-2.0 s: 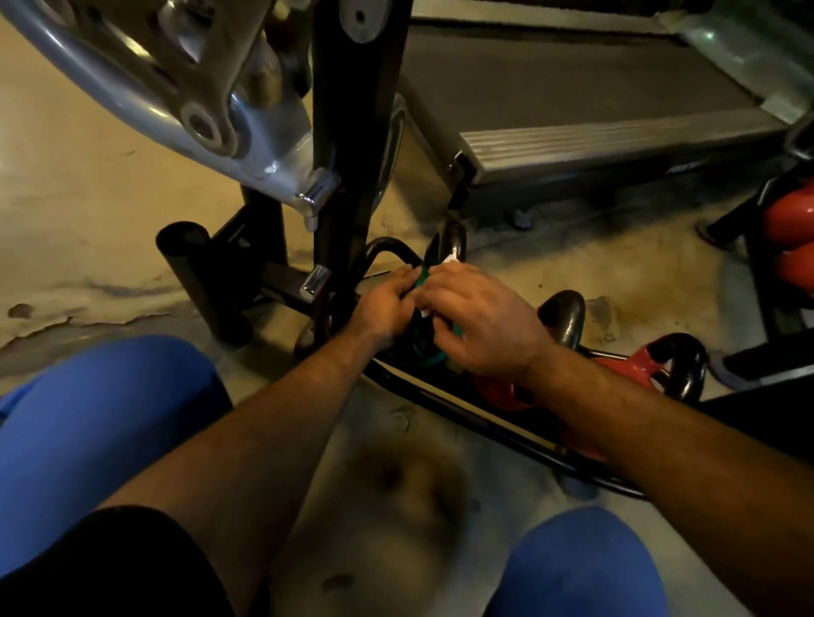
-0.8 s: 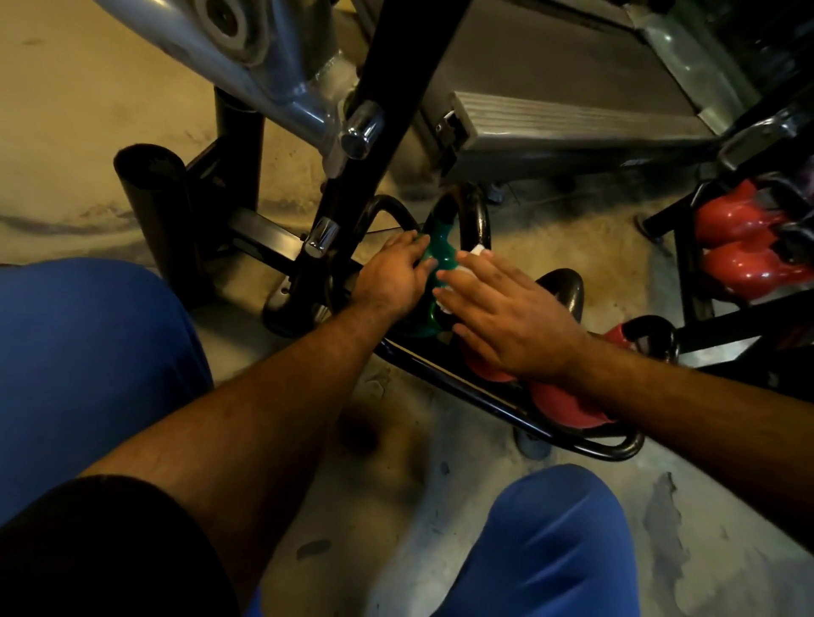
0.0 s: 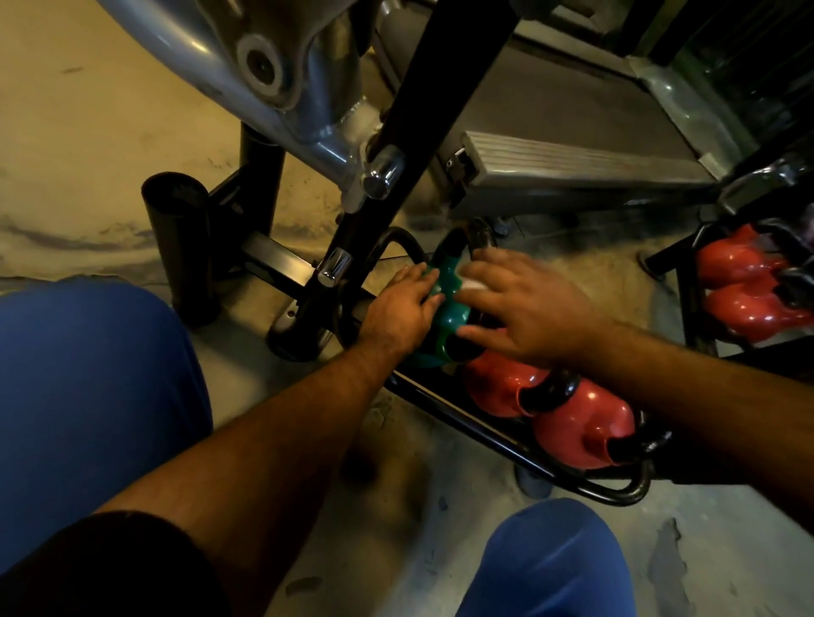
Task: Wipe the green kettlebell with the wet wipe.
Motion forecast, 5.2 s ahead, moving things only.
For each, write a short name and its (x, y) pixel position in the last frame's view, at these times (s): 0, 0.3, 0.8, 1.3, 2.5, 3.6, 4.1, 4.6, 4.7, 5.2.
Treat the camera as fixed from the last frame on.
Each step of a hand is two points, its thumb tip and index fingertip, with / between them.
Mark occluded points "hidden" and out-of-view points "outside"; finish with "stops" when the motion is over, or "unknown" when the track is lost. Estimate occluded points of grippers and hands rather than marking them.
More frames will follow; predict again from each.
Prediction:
white wet wipe: (471, 282) hidden hidden hidden hidden (468, 286) (457, 303) (467, 312) (474, 296) (483, 309)
left hand: (439, 291)/(434, 266) (440, 291)/(436, 265) (442, 291)/(440, 268) (442, 290)/(439, 260) (438, 289)/(435, 266) (442, 297)/(438, 278) (440, 292)/(446, 303) (433, 294)/(445, 282) (434, 294)/(437, 284) (438, 299)/(446, 297)
right hand: (458, 328)/(464, 297) (458, 304)/(460, 274) (436, 269)/(443, 253) (420, 260)/(447, 252) (477, 294)/(460, 258) (464, 355)/(484, 293) (446, 368)/(467, 310) (412, 367)/(463, 320) (418, 352)/(470, 310) (409, 362)/(468, 317)

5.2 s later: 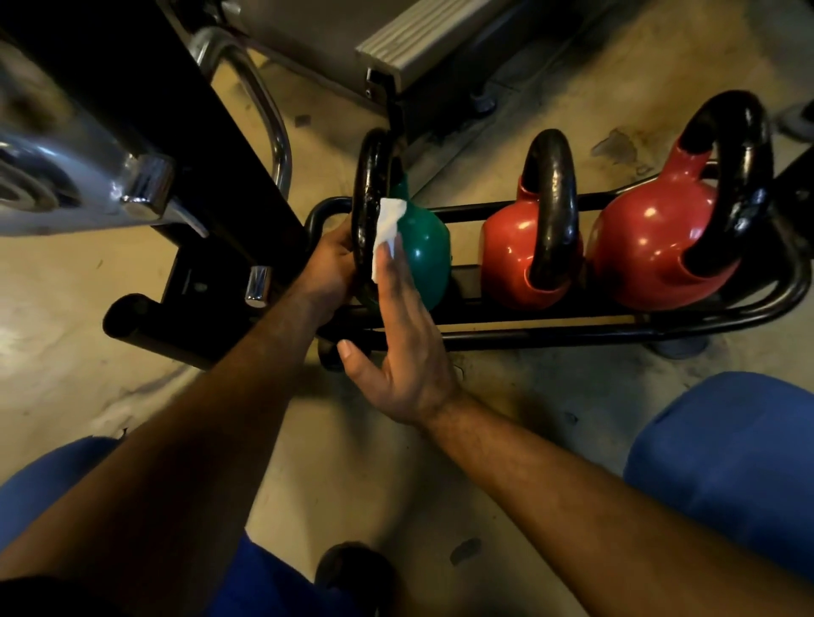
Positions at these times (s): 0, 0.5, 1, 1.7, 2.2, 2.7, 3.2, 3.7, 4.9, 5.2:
white wet wipe: (388, 226) (349, 149) (353, 134) (391, 105) (404, 122) (404, 109) (365, 100) (377, 120) (372, 164) (389, 187)
left hand: (377, 242)/(389, 233) (393, 231)/(397, 224) (387, 232)/(393, 221) (377, 235)/(386, 231) (382, 227)/(383, 217) (383, 230)/(392, 224) (389, 224)/(397, 227) (391, 203)/(407, 208) (383, 248)/(385, 232) (382, 245)/(386, 227)
right hand: (341, 332)/(385, 244) (366, 205)/(359, 157) (362, 181)/(362, 126) (377, 154)/(398, 116) (374, 129)/(400, 119) (378, 131)/(399, 113) (359, 143)/(361, 118) (337, 181)/(343, 151) (383, 245)/(381, 180) (384, 215)/(395, 173)

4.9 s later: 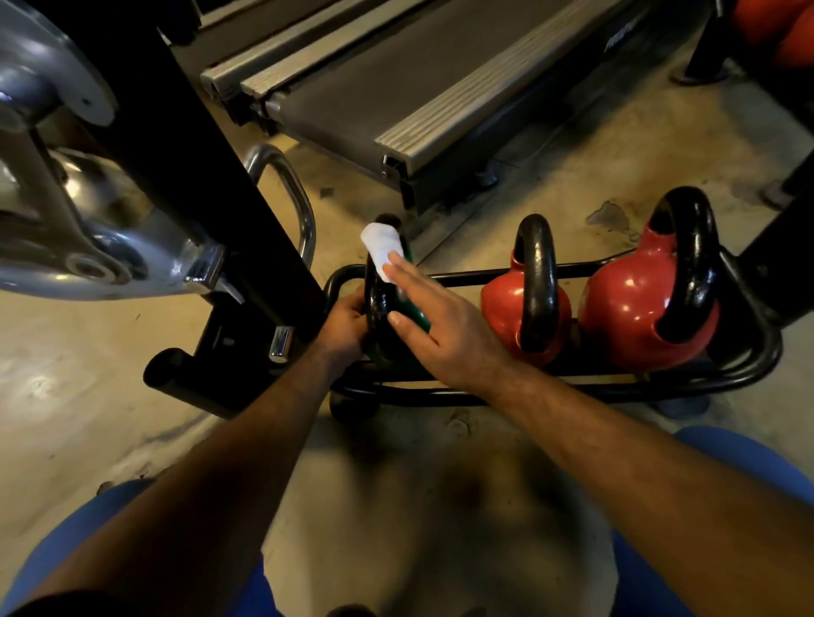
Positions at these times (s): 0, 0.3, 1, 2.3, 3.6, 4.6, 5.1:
white wet wipe: (382, 247) (396, 263) (430, 279) (401, 275) (405, 234) (406, 242) (407, 233)
left hand: (391, 312)/(393, 298) (390, 309)/(394, 292) (396, 310)/(400, 289) stops
right hand: (390, 313)/(389, 259) (391, 286)/(402, 252) (430, 269)/(436, 262) (424, 209)/(387, 268) (422, 152)/(400, 228) (399, 250)/(392, 253) (403, 194)/(399, 221)

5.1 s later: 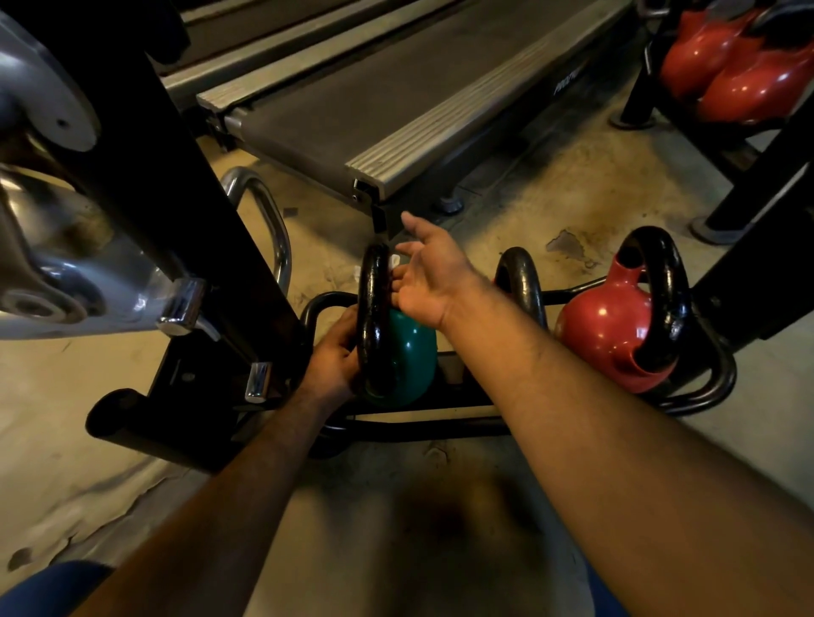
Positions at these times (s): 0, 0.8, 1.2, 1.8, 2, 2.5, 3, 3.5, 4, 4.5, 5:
white wet wipe: (394, 263) (394, 266) (392, 265) (394, 267) (393, 264) (397, 344) (354, 352) (392, 339) (395, 269) (398, 278) (423, 295)
left hand: (387, 338)/(387, 314) (385, 340)/(385, 313) (384, 338)/(386, 315) (382, 337)/(384, 315) (386, 339)/(385, 315) (391, 336)/(392, 325) (388, 343)/(386, 327) (368, 341)/(379, 329) (386, 336)/(385, 319) (388, 338)/(387, 322) (355, 314)/(359, 302)
right hand: (393, 225)/(384, 250) (389, 270)/(379, 275) (383, 270)/(371, 270) (394, 270)/(387, 266) (396, 268)/(395, 265) (386, 335)/(377, 339) (387, 323)/(374, 347) (391, 346)/(377, 325) (388, 285)/(382, 270) (380, 280)/(377, 277) (433, 296)/(424, 280)

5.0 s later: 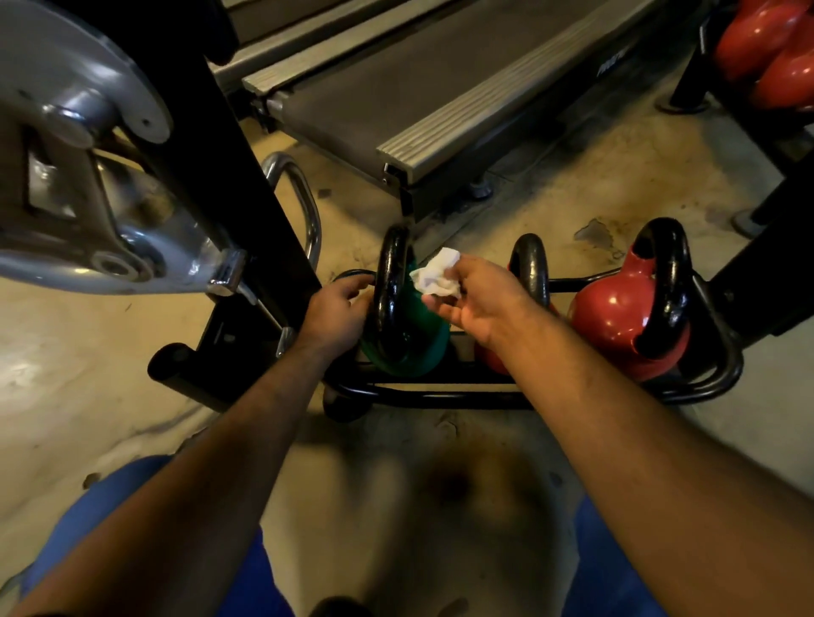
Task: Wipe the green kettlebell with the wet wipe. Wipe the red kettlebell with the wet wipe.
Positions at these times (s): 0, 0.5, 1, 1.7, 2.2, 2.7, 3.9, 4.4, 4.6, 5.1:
white wet wipe: (436, 275) (499, 245) (525, 282) (520, 249) (522, 255) (513, 328) (507, 313) (519, 353) (520, 343) (518, 288)
left hand: (374, 290)/(378, 279) (427, 241)/(417, 222) (499, 295)/(498, 284) (510, 299)/(507, 285) stops
right hand: (445, 276)/(438, 262) (498, 246)/(501, 226) (541, 281)/(517, 274) (523, 279)/(513, 264) (522, 284)/(515, 273) (532, 366)/(518, 358) (519, 370)/(516, 345) (576, 393)/(537, 372) (570, 371)/(527, 360) (530, 310)/(510, 286)

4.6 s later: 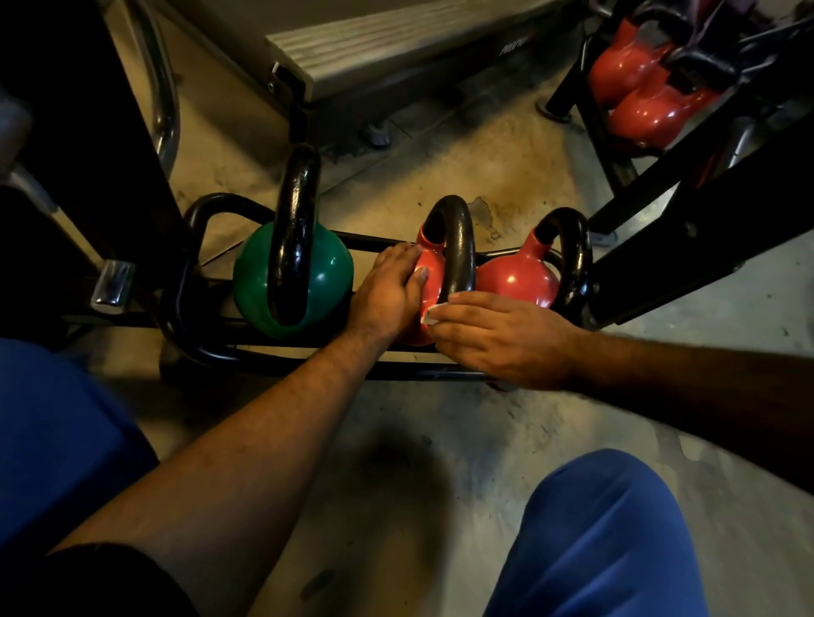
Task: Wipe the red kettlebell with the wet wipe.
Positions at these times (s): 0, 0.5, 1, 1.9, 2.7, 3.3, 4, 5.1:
white wet wipe: (432, 314) (445, 255) (448, 227) hidden (432, 223) (444, 224) (447, 275) (471, 293)
left hand: (422, 267)/(416, 243) (424, 266)/(420, 245) (424, 268)/(420, 246) (421, 266)/(418, 244) (421, 266)/(418, 240) (428, 266)/(422, 247) (420, 283)/(423, 265) (428, 285)/(426, 281)
right hand: (476, 347)/(440, 333) (455, 281)/(436, 251) (430, 281)/(435, 232) (409, 229)/(427, 223) (430, 215)/(425, 221) (461, 222)/(438, 210) (459, 295)/(443, 263) (462, 312)/(466, 279)

